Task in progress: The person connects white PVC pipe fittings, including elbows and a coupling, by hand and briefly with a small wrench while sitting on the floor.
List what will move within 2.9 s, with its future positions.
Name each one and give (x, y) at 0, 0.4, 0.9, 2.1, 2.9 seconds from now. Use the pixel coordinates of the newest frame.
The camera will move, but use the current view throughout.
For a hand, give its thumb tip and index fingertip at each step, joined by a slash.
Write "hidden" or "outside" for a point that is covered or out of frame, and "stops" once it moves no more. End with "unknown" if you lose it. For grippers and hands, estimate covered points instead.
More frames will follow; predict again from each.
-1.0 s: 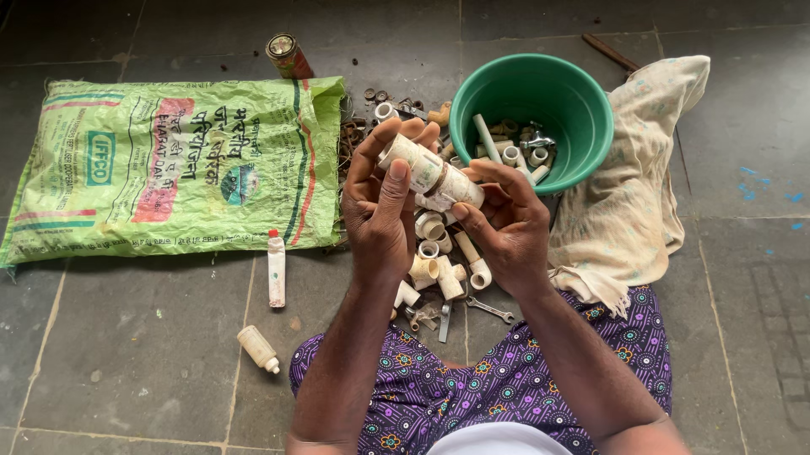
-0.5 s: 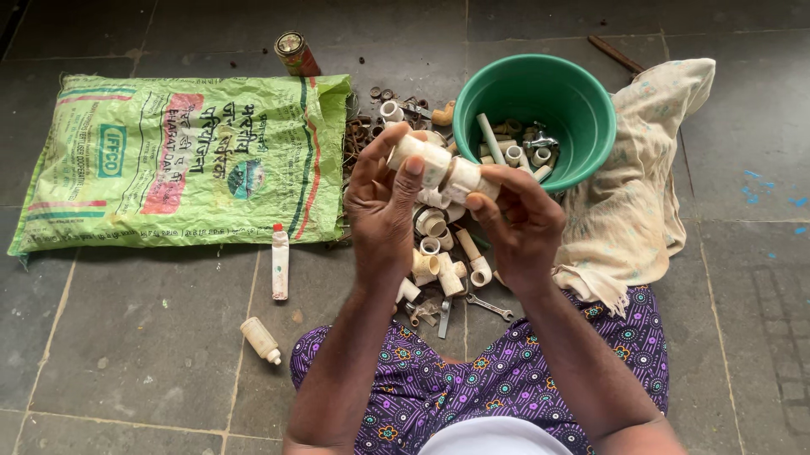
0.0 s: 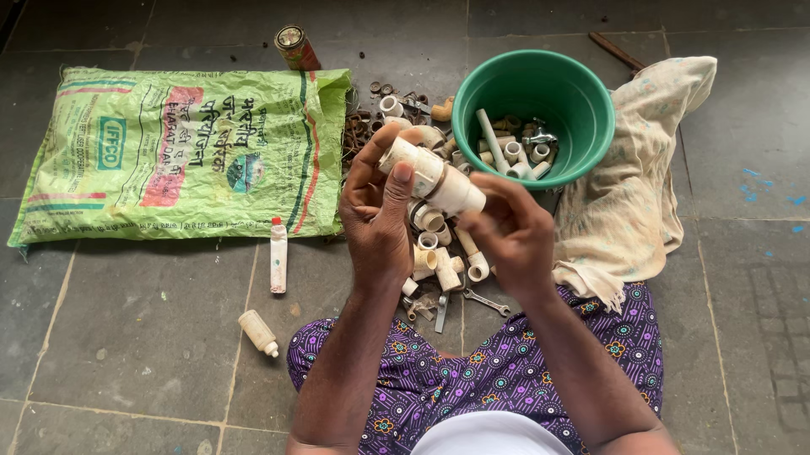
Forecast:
white PVC threaded coupling: (413, 166) (415, 177) (425, 185) (428, 191) (427, 204)
white PVC adapter with metal thread: (457, 193) (455, 216) (464, 214) (469, 217) (460, 225)
left hand: (405, 169)/(394, 128) (408, 179)/(396, 138) (416, 188)/(409, 147) (410, 189)/(411, 158) (398, 189)/(415, 180)
right hand: (472, 214)/(481, 173) (478, 213)/(498, 166) (480, 222)/(459, 197) (459, 242)/(484, 206) (462, 244)/(472, 199)

